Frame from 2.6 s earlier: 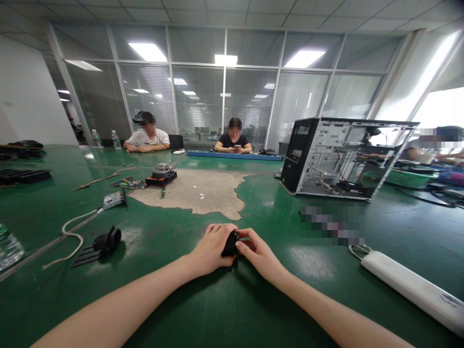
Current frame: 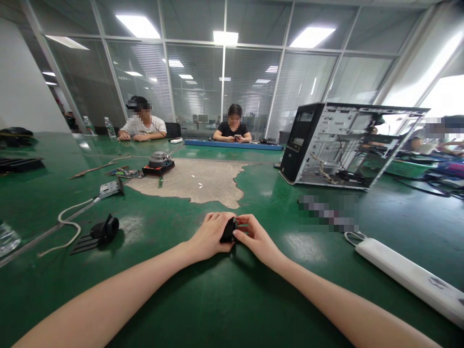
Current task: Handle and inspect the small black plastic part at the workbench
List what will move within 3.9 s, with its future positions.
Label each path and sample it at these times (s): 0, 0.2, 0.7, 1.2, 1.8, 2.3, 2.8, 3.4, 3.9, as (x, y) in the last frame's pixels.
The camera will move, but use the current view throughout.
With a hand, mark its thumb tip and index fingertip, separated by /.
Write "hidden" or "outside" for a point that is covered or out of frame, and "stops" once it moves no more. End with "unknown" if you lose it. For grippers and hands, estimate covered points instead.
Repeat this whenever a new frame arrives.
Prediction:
right hand: (235, 232)/(236, 221) (234, 236)/(235, 225) (234, 237)/(236, 226) (234, 236)/(235, 225) (235, 239)/(237, 227) stops

